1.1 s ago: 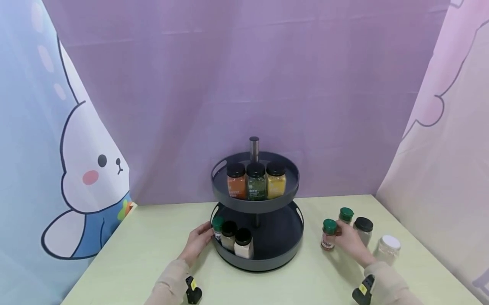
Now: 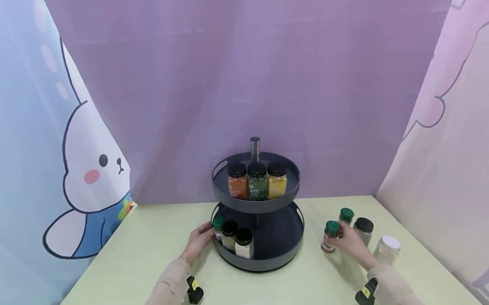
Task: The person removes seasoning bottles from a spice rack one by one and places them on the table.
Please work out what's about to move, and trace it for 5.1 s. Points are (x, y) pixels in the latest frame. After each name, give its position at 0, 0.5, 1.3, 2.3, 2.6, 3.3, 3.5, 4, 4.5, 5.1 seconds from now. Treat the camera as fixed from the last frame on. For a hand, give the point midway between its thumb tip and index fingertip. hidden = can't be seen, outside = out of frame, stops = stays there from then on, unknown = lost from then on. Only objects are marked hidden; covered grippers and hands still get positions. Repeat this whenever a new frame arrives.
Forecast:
small green-capped bottle of pale spice: (219, 229) (219, 229) (219, 229) (219, 225) (219, 225) (212, 212) (203, 211) (179, 215) (173, 222) (173, 223)
left hand: (212, 225) (209, 223) (205, 229) (220, 225) (221, 227) (211, 208) (202, 207) (178, 209) (171, 217) (171, 219)
right hand: (328, 232) (320, 222) (300, 225) (300, 228) stops

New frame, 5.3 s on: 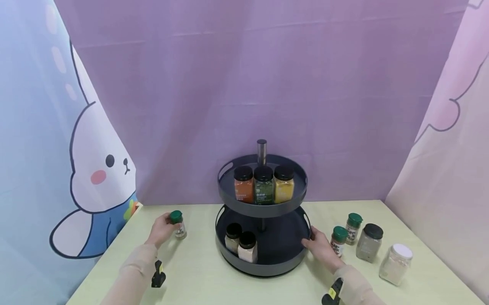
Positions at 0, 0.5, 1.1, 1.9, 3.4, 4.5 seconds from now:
black-lidded jar of brownish spice: (233, 236) (233, 236) (233, 236) (233, 236) (231, 232) (215, 220)
left hand: (176, 220) (177, 222) (175, 211) (226, 229) (236, 234) (218, 215)

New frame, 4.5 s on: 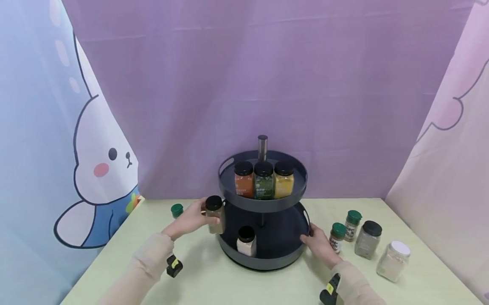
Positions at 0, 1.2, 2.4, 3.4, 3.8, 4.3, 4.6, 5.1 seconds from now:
black-lidded jar of brownish spice: (215, 214) (174, 229) stops
left hand: (218, 210) (175, 225) (168, 228) (170, 206) (190, 205) (228, 224) (243, 233) (252, 241)

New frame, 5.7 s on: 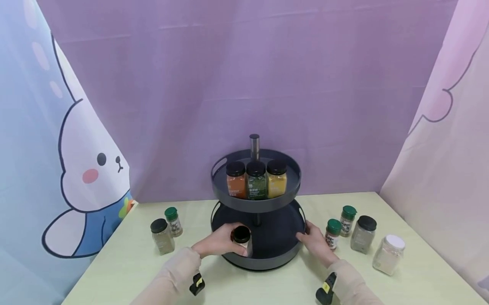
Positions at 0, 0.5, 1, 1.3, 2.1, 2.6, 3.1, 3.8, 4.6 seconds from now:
black-lidded jar of white seasoning: (241, 241) (240, 237) (237, 230) (231, 226) (195, 227) (167, 238) (153, 249) (144, 259) (143, 260)
left hand: (248, 243) (246, 236) (243, 226) (237, 222) (201, 222) (173, 231) (158, 243) (146, 250) (147, 250)

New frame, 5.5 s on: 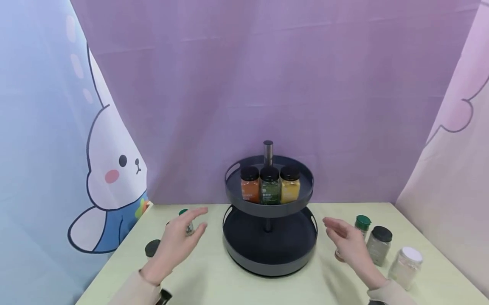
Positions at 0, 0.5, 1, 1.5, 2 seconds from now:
left hand: (205, 217) (227, 175) (228, 177) unknown
right hand: (324, 224) (320, 228) (314, 222) (302, 177) (286, 180)

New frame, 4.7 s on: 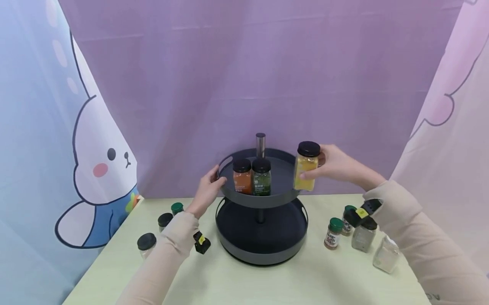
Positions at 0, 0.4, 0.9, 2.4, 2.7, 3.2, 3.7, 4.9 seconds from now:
black-lidded jar of yellow spice: (306, 166) (317, 176) (329, 200) (355, 248) (356, 252) stops
right hand: (298, 167) (311, 178) (322, 202) (351, 248) (352, 252) (353, 252) (353, 253) (344, 197)

